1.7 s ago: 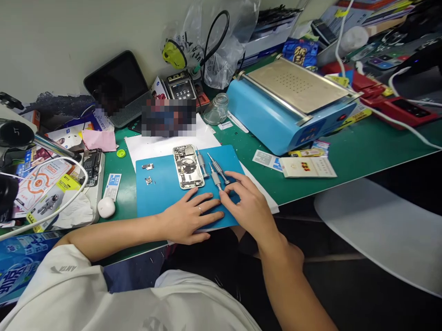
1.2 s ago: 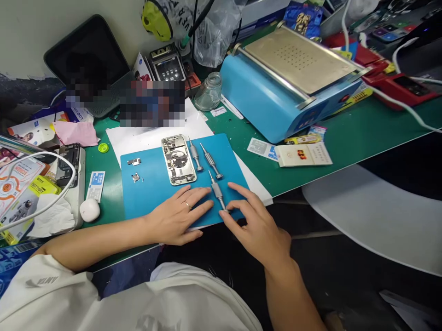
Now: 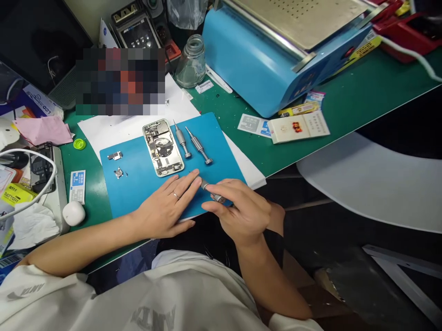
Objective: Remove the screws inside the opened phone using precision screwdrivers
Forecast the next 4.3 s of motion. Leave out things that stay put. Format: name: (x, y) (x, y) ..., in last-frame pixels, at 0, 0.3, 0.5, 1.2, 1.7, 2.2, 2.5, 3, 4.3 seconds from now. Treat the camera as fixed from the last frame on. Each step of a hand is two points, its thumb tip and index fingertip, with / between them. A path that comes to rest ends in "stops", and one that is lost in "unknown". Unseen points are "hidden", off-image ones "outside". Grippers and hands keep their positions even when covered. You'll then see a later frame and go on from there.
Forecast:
silver precision screwdriver: (213, 192) (212, 192) (206, 189) (207, 162) (180, 152) (175, 158) (181, 155) (196, 139) (181, 147)
left hand: (196, 224)/(203, 181) (196, 223)/(202, 180) (196, 225)/(194, 176) (200, 228)/(187, 212) (196, 222)/(185, 210) (197, 221)/(186, 211) (197, 216)/(183, 213) (170, 176)/(164, 164) (165, 166)/(167, 163)
right hand: (201, 204)/(202, 190) (198, 199)/(199, 187) (204, 197)/(200, 175) (198, 167)/(204, 139) (174, 159)/(173, 135) (171, 168)/(165, 145) (174, 163)/(175, 138) (183, 146)/(196, 120) (172, 154)/(184, 126)

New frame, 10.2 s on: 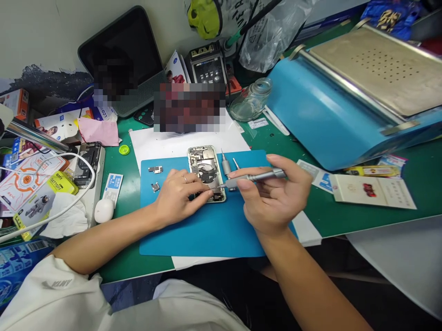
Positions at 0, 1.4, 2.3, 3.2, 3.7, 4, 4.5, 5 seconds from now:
silver precision screwdriver: (251, 178) (247, 178) (245, 175) (248, 176) (256, 172) (253, 173) (236, 182) (237, 180)
left hand: (213, 192)/(208, 194) (212, 190)/(207, 193) (212, 190)/(207, 193) (213, 189)/(208, 190) (194, 187)/(194, 184) (211, 209)/(202, 210) (232, 260)/(213, 239) (230, 266)/(215, 239)
right hand: (232, 181)/(269, 159) (229, 185)/(262, 158) (228, 184)/(264, 154) (230, 182)/(269, 152) (237, 179)/(285, 147) (235, 179)/(277, 156) (221, 188)/(253, 170) (221, 187)/(248, 167)

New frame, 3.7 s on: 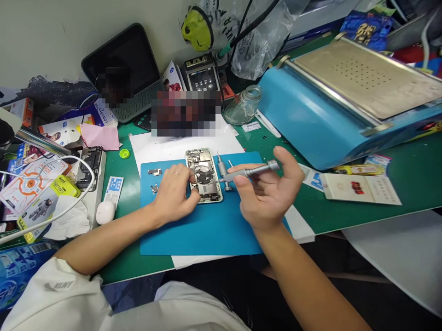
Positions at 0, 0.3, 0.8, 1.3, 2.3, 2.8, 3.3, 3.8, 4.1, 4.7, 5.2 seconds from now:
silver precision screwdriver: (249, 172) (246, 173) (231, 182) (232, 180) (232, 180) (226, 194) (220, 194) (215, 194) stops
left hand: (192, 188)/(192, 185) (209, 209)/(200, 210) (231, 258)/(212, 238) (229, 265)/(215, 239) (229, 263)/(214, 235) stops
right hand: (232, 179)/(273, 149) (231, 179)/(266, 157) (218, 188)/(244, 170) (218, 187)/(240, 167) (217, 187)/(241, 168) (216, 198)/(235, 186) (212, 198)/(226, 187) (208, 199)/(217, 186) (208, 197)/(218, 182) (207, 198)/(215, 186) (208, 198)/(216, 185)

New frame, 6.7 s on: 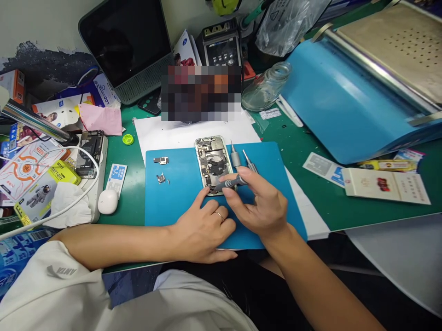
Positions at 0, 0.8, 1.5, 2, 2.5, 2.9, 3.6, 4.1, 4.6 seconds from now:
right hand: (223, 188)/(242, 170) (224, 187)/(243, 172) (221, 189)/(236, 175) (224, 188)/(236, 172) (228, 189)/(235, 172) (230, 191)/(231, 177) stops

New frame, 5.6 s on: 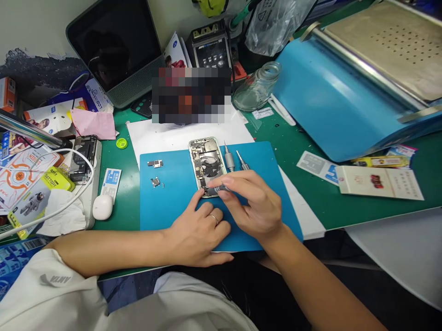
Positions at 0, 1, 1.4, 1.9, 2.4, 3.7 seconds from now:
silver precision screwdriver: (221, 188) (277, 161) (263, 162) (255, 162) (252, 157) (239, 164)
left hand: (234, 259)/(219, 229) (228, 257)/(208, 226) (228, 260)/(206, 230) (222, 250)/(203, 232) (226, 247)/(207, 231) (236, 254)/(214, 232)
right hand: (220, 191)/(219, 179) (267, 161)/(283, 156) (258, 159)/(260, 154) (251, 159)/(243, 154) (253, 155)/(246, 150) (254, 159)/(248, 155)

